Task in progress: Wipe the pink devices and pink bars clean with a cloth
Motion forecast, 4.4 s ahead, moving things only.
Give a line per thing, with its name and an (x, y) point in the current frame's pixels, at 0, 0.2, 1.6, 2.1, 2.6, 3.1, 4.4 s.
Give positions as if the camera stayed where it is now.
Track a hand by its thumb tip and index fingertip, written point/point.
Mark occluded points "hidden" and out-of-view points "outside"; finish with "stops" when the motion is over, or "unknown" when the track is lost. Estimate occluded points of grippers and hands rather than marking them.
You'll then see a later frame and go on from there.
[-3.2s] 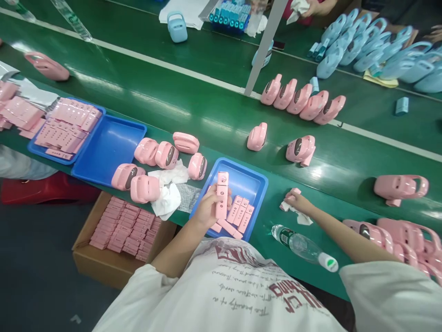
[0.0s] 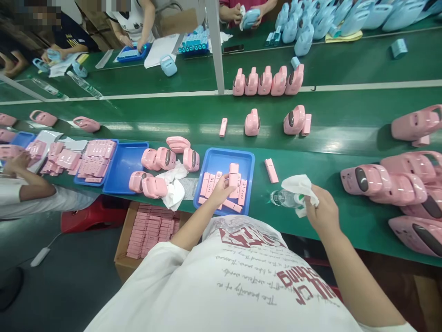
white cloth: (300, 189) (305, 187) (386, 216) (318, 185) (236, 184) (273, 159) (254, 178)
clear plastic bottle: (286, 198) (286, 198) (355, 209) (305, 197) stops
pink bar: (234, 179) (239, 179) (230, 191) (234, 189) (249, 172) (244, 190) (247, 202)
left hand: (236, 187)/(233, 177) (242, 189)/(237, 175) (225, 172)/(246, 186) (227, 173)/(251, 178) (238, 176)/(247, 183) (234, 171)/(260, 184) (243, 177)/(256, 180)
right hand: (308, 198)/(305, 182) (310, 197)/(310, 181) (435, 201)/(431, 177) (327, 183)/(321, 173) (242, 197)/(224, 189) (273, 178)/(263, 165) (254, 210)/(243, 193)

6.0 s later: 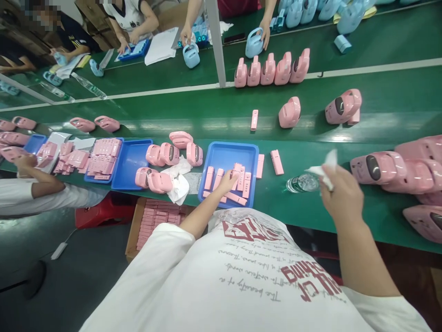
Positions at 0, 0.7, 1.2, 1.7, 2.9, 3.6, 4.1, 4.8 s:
white cloth: (323, 170) hidden hidden (379, 172) (249, 162) (254, 171) (292, 163) (297, 163)
clear plastic bottle: (304, 184) hidden hidden (331, 180) (335, 171) stops
pink bar: (236, 175) (238, 181) (237, 180) (243, 181) (243, 197) (239, 210) (253, 195) (254, 190)
left hand: (237, 175)/(236, 174) (233, 173)/(252, 176) (231, 171)/(250, 173) (232, 163)/(252, 179) (221, 162)/(262, 174) (231, 162)/(268, 175) (232, 161)/(275, 188) (252, 171)/(270, 176)

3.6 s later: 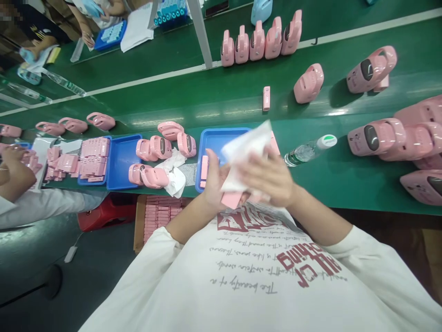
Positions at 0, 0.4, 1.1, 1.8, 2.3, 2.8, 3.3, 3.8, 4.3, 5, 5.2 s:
white cloth: (245, 152) (286, 139) (291, 139) (287, 144) (282, 169) (261, 151) (267, 145) (328, 152) (351, 152) (371, 151) (376, 118)
pink device with handle: (376, 137) (376, 137) (376, 137) (376, 137) (376, 137) (376, 137) (376, 137) (376, 137) (376, 137) (356, 137) (344, 92)
pink bar: (233, 196) (246, 178) (247, 173) (255, 180) (255, 180) (250, 170) (251, 167) (246, 168) (248, 171) (235, 164) (225, 153)
left hand: (221, 146)/(261, 156) (221, 145)/(268, 168) (244, 153)/(264, 157) (248, 153)/(272, 171) (250, 155)/(263, 178) (238, 153)/(259, 161) (241, 141)/(259, 157) (241, 142)/(257, 168) (241, 147)/(264, 163) (238, 159)/(240, 157) (231, 152)/(229, 150)
right hand: (253, 194)/(234, 172) (322, 144)/(300, 110) (326, 132)/(299, 114) (304, 132)/(295, 114) (272, 145)/(264, 153) (267, 163)/(258, 130) (268, 153)/(259, 124) (393, 142)/(358, 130) unknown

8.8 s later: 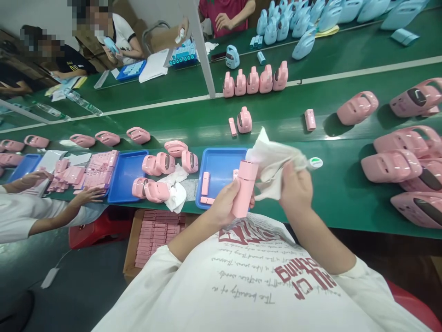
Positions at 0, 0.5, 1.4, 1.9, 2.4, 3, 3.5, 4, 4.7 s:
white cloth: (274, 164) (282, 155) (278, 171) (257, 200) (272, 193) (273, 196) (322, 200) (334, 209) (326, 202)
pink bar: (244, 188) (250, 193) (246, 190) (245, 188) (265, 177) (259, 171) stops
pink bar: (205, 183) (205, 183) (205, 183) (205, 183) (206, 182) (225, 183) (261, 203) hidden hidden
left hand: (241, 177)/(255, 184) (243, 173)/(264, 192) (242, 173)/(265, 182) (241, 178)/(252, 181) (213, 191)/(209, 186) (223, 184)/(229, 184) (259, 210)/(262, 208) (271, 215)/(273, 210) (264, 213)/(267, 210)
right hand: (276, 164)/(259, 154) (298, 148)/(279, 146) (294, 160)/(281, 162) (247, 204)/(248, 198) (264, 185)/(268, 186) (275, 188)/(270, 187) (327, 196)/(326, 191) (340, 204)/(338, 200) (337, 198)/(333, 193)

